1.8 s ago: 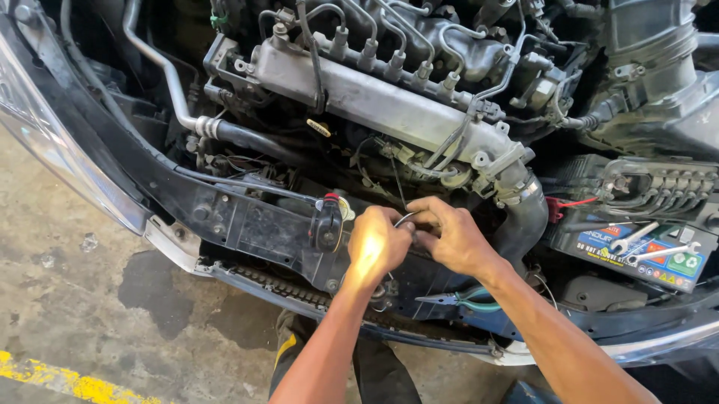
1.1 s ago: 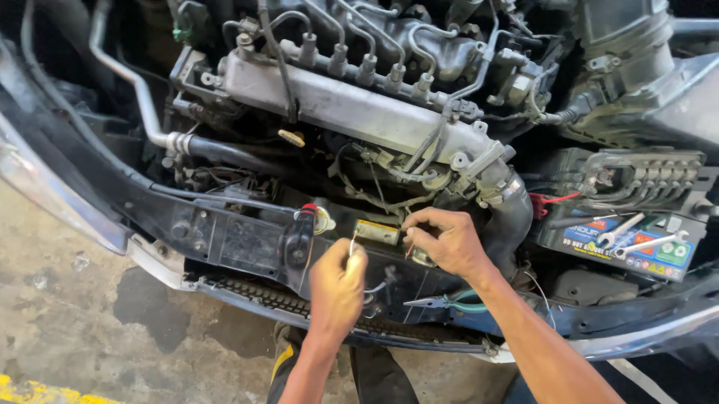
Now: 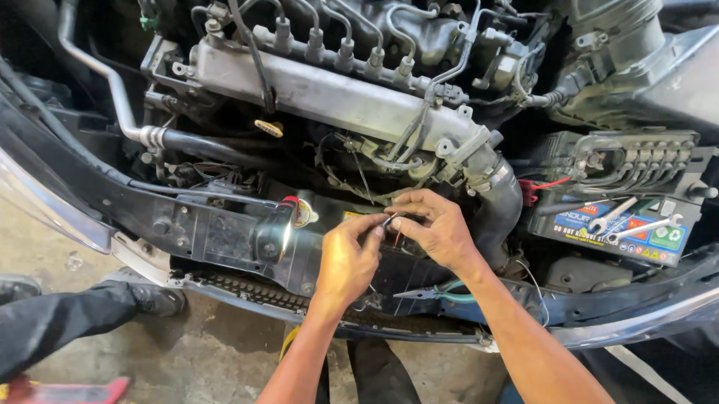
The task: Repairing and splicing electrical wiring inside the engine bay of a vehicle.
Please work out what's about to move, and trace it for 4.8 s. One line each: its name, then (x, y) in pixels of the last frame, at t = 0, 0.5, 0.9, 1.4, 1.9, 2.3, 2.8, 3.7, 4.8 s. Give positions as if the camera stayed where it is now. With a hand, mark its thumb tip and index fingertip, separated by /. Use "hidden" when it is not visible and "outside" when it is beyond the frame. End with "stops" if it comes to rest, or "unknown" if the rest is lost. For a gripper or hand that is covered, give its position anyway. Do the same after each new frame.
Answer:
white wire with connector: (388, 221) (392, 218) (385, 218) (377, 228) (380, 224) (378, 220) (374, 220) (379, 249) (372, 218)
left hand: (380, 230)/(387, 220) (393, 223)/(389, 212) (385, 220)/(383, 216) (378, 223)/(381, 235) (374, 223)/(375, 222) (375, 218)/(376, 220) (372, 217)/(376, 226) (373, 215)/(379, 223) (380, 220)/(370, 222)
right hand: (398, 223)/(398, 201) (397, 224)/(394, 208) (399, 221)/(392, 211) (401, 223)/(390, 215) (393, 220)/(387, 221) (389, 227)/(386, 216) (384, 222)/(382, 214) (393, 215)/(388, 207) (381, 227)/(378, 214)

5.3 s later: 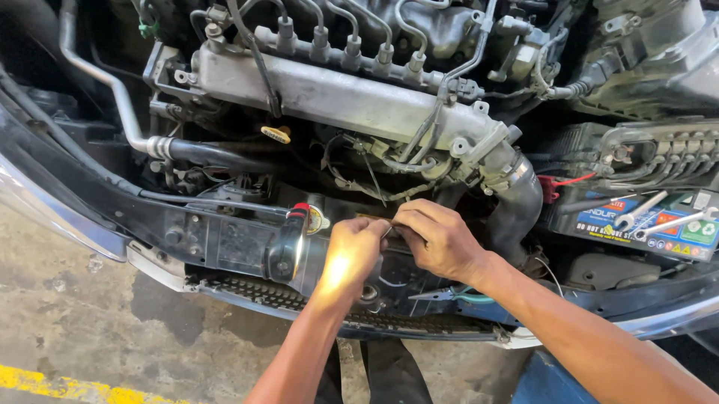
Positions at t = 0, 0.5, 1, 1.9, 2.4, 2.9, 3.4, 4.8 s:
white wire with connector: (390, 228) (395, 219) (394, 226) (394, 236) (402, 227) (400, 235) (402, 234) (377, 252)
left hand: (383, 222)/(391, 232) (391, 227)/(392, 218) (383, 241)/(387, 221) (394, 237)/(386, 225) (397, 234)/(396, 222) (399, 233)/(404, 242) (398, 251)/(399, 233) (374, 243)/(378, 248)
right hand: (403, 229)/(397, 219) (402, 225)/(399, 216) (410, 231)/(403, 223) (408, 230)/(404, 224) (413, 232)/(405, 222) (411, 230)/(407, 225) (414, 237)/(402, 227) (393, 233)/(374, 215)

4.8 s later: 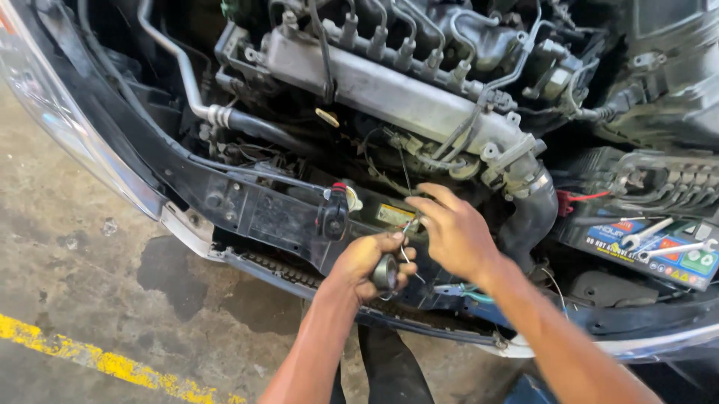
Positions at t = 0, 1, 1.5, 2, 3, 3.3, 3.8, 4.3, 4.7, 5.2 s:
white wire with connector: (403, 242) (398, 223) (407, 214) (401, 219) (424, 207) (428, 207) (423, 204) (417, 208) stops
black electrical tape roll: (384, 272) (443, 234) (440, 248) (447, 238) (441, 188) (443, 188) (459, 188) (435, 209) (438, 215) (434, 206)
left hand: (402, 233)/(405, 239) (399, 225)/(405, 210) (415, 237)/(413, 235) (391, 223)/(390, 216) (422, 204)/(421, 208) (425, 204)/(421, 206) (419, 205)/(414, 207) (416, 212)/(415, 194) (410, 204)/(414, 213) (412, 210)/(408, 196)
right hand: (427, 220)/(412, 201) (466, 245)/(443, 234) (465, 240)/(437, 239) (468, 231)/(453, 248) (427, 209)/(437, 196) (439, 209)/(445, 192) (450, 206)/(454, 195) (445, 206)/(436, 216) (452, 221)/(438, 225) (449, 199)/(439, 207)

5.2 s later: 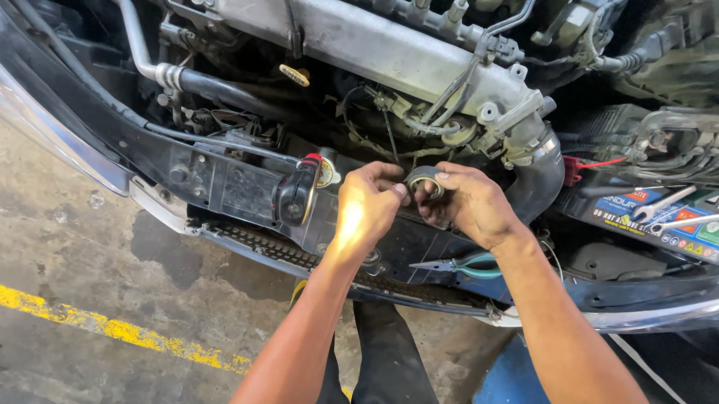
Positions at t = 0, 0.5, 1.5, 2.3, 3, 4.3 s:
white wire with connector: (403, 187) (403, 186) hidden (435, 181) (439, 186) hidden
black electrical tape roll: (426, 184) (425, 190) (459, 196) (482, 236) (459, 204) (426, 175)
left hand: (402, 188)/(397, 171) (399, 176)/(397, 191) (438, 195)/(423, 177) (452, 209)/(444, 206) (438, 203)/(436, 173) (444, 190)/(442, 184)
right hand: (443, 176)/(431, 185) (442, 189)/(430, 198) (466, 218)/(456, 206) (464, 223)/(472, 225) (447, 177)/(448, 193) (439, 158)/(437, 132)

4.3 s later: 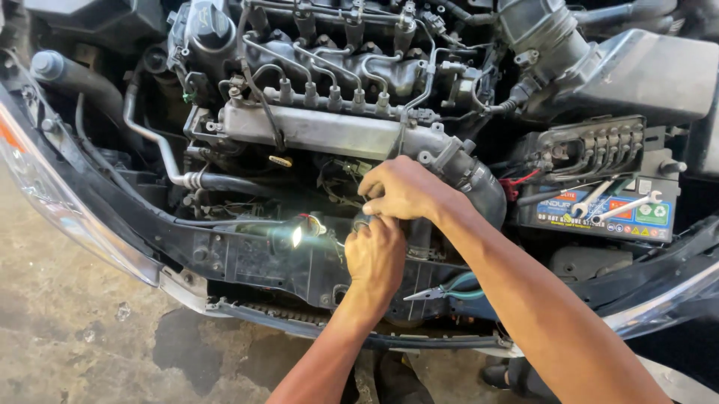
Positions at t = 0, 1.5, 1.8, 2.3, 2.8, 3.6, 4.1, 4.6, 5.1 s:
white wire with connector: hidden (386, 228) (374, 236) (356, 249) (369, 248) (378, 235) (373, 233) stops
black electrical tape roll: (364, 219) (398, 252) (408, 258) (342, 234) (405, 232) (386, 245) hidden hidden hidden
left hand: (385, 231)/(382, 227) (390, 227)/(381, 230) (385, 234)/(381, 236) (398, 254)/(393, 247) (376, 250)/(373, 239) (377, 232)/(378, 236) (373, 233)/(368, 238) (378, 231)/(374, 236) (370, 234)/(367, 237)
right hand: (368, 205)/(366, 189) (403, 258)/(405, 247) (401, 257)/(394, 252) (360, 242)/(355, 227) (401, 238)/(410, 225) (387, 242)/(382, 261) (374, 233)/(374, 259) (380, 235)/(385, 254) (376, 242)/(384, 257)

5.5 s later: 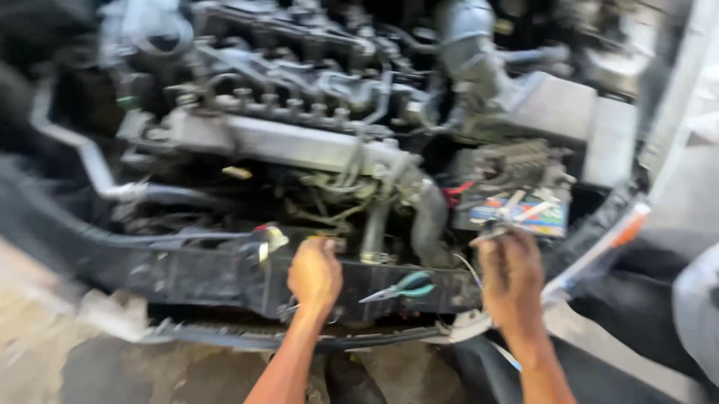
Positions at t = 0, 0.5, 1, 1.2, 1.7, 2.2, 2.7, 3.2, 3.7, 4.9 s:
white wire with connector: (323, 231) (323, 231) (324, 233) (322, 237) (323, 245) (318, 251) (295, 246) (304, 250) (309, 245) (295, 256)
black electrical tape roll: (495, 231) (560, 192) (533, 195) stops
teal-handled needle-nose pliers: (397, 290) (397, 290) (397, 290) (397, 290) (397, 290) (397, 290) (397, 290) hidden hidden (376, 303)
left hand: (329, 241)/(326, 242) (321, 238)/(319, 232) (323, 243)/(319, 245) (322, 250)/(316, 251) (315, 261)/(312, 260) (311, 282)/(317, 284) (290, 279)/(300, 278) (304, 283)/(312, 269) (308, 279)/(307, 257) (298, 282)/(293, 257)
right hand: (486, 243)/(481, 239) (545, 204)/(562, 194) (336, 217)/(330, 230) (325, 217)/(319, 231) (324, 218)/(321, 229) (331, 208)/(322, 229) (312, 282)/(308, 266) (317, 267)/(318, 271) (321, 276)/(321, 268) (368, 311)/(368, 329)

